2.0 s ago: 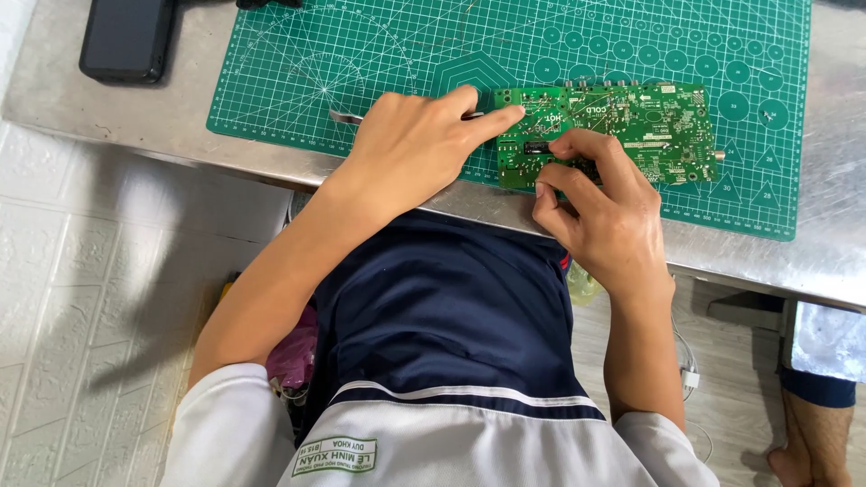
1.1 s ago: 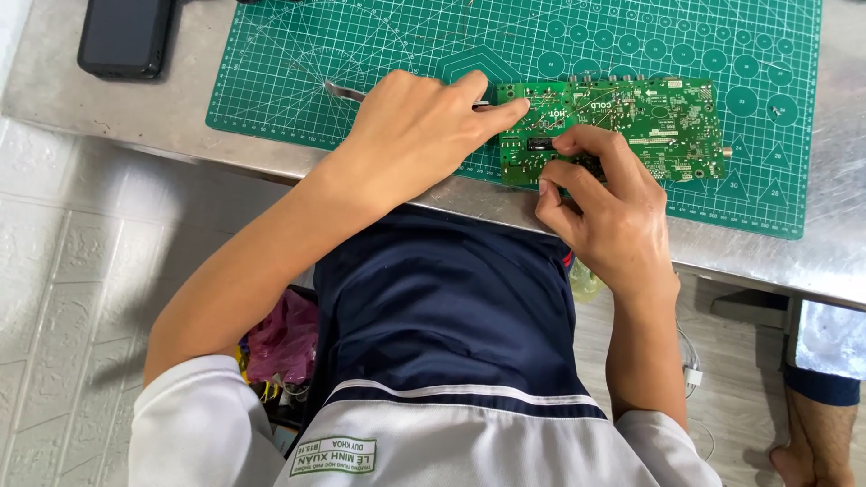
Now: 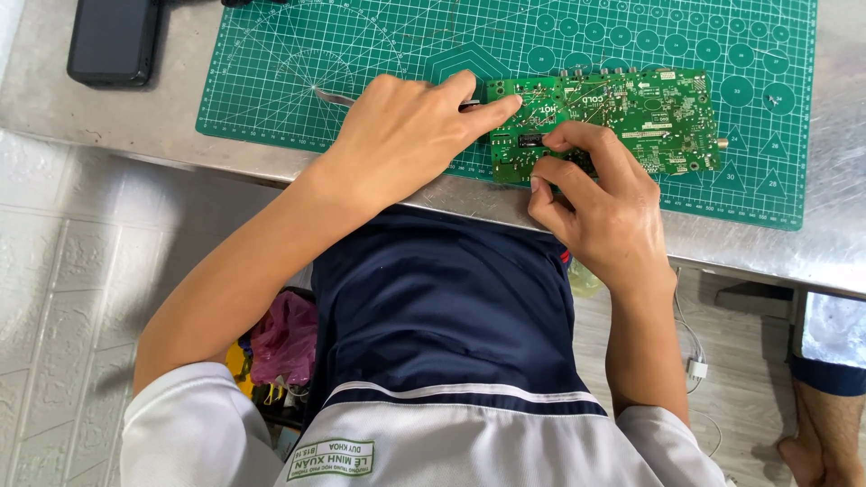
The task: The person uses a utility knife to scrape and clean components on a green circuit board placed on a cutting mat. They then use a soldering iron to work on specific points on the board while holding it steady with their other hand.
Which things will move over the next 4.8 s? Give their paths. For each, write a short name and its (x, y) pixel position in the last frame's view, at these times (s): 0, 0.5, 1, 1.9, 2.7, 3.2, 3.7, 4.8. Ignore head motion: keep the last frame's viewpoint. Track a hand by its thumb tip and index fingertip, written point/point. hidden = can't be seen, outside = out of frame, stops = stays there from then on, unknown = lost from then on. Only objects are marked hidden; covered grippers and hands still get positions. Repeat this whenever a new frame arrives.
metal tweezers: (398, 104) (395, 104) (393, 81) (381, 88) (387, 78) (387, 85) (374, 63) (315, 95)
left hand: (448, 110)/(511, 99) (456, 118)/(510, 97) (466, 105)/(484, 114) (447, 98)/(509, 96) (467, 102)/(481, 112) (466, 101)/(476, 118) (413, 70)/(452, 37) (502, 179)/(529, 144)
right hand: (546, 165)/(543, 172) (543, 164)/(539, 171) (543, 163)/(537, 172) (540, 166)/(539, 172) (538, 164)/(534, 170) (548, 164)/(544, 167) (544, 170)/(542, 171) (674, 150)/(665, 143)

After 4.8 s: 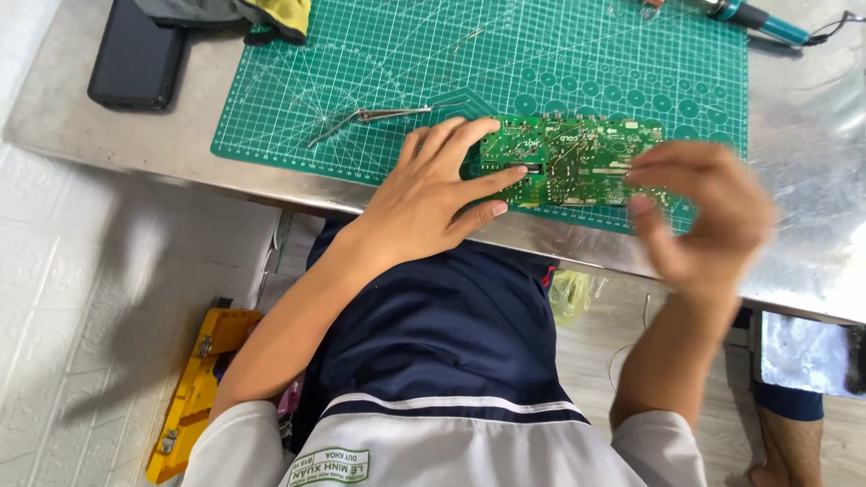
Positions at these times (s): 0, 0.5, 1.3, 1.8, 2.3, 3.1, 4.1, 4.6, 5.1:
metal tweezers: (379, 114) (379, 114) (379, 114) (379, 114) (379, 114) (379, 114) (379, 114) (390, 114) (427, 40)
left hand: (500, 205)/(522, 176) (450, 117)/(462, 103) (455, 121)/(457, 109) (456, 120)/(460, 108) (455, 111)/(464, 100) (491, 80)/(507, 61) (495, 76)/(502, 61) (416, 82)/(419, 71) (452, 49)/(454, 49)
right hand: (642, 183)/(634, 178) outside (668, 66)/(646, 43) (631, 57)/(613, 26) (622, 66)/(627, 50) (627, 72)/(620, 56) (770, 14)/(754, 40) (797, 5)/(787, 4) (766, 3)/(766, 24)

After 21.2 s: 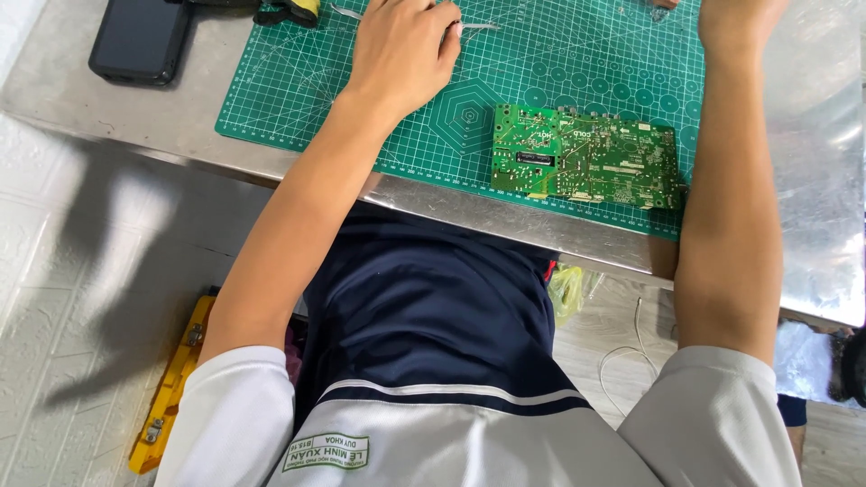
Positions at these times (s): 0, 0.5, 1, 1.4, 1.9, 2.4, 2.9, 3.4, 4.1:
metal tweezers: (413, 22) (412, 23) (414, 23) (414, 22) (415, 22) (416, 26) (429, 10) (426, 11) (412, 9)
teal-handled soldering iron: hidden hidden (822, 10) (792, 26) (803, 25) (805, 28) hidden hidden (733, 32)
left hand: (454, 23)/(447, 33) (452, 24)/(445, 34) (455, 26)/(451, 30) (455, 25)/(453, 27) (454, 28)/(452, 28) (452, 29)/(450, 28) (474, 18)/(472, 12) (467, 16)/(467, 12) (448, 15)/(449, 9)

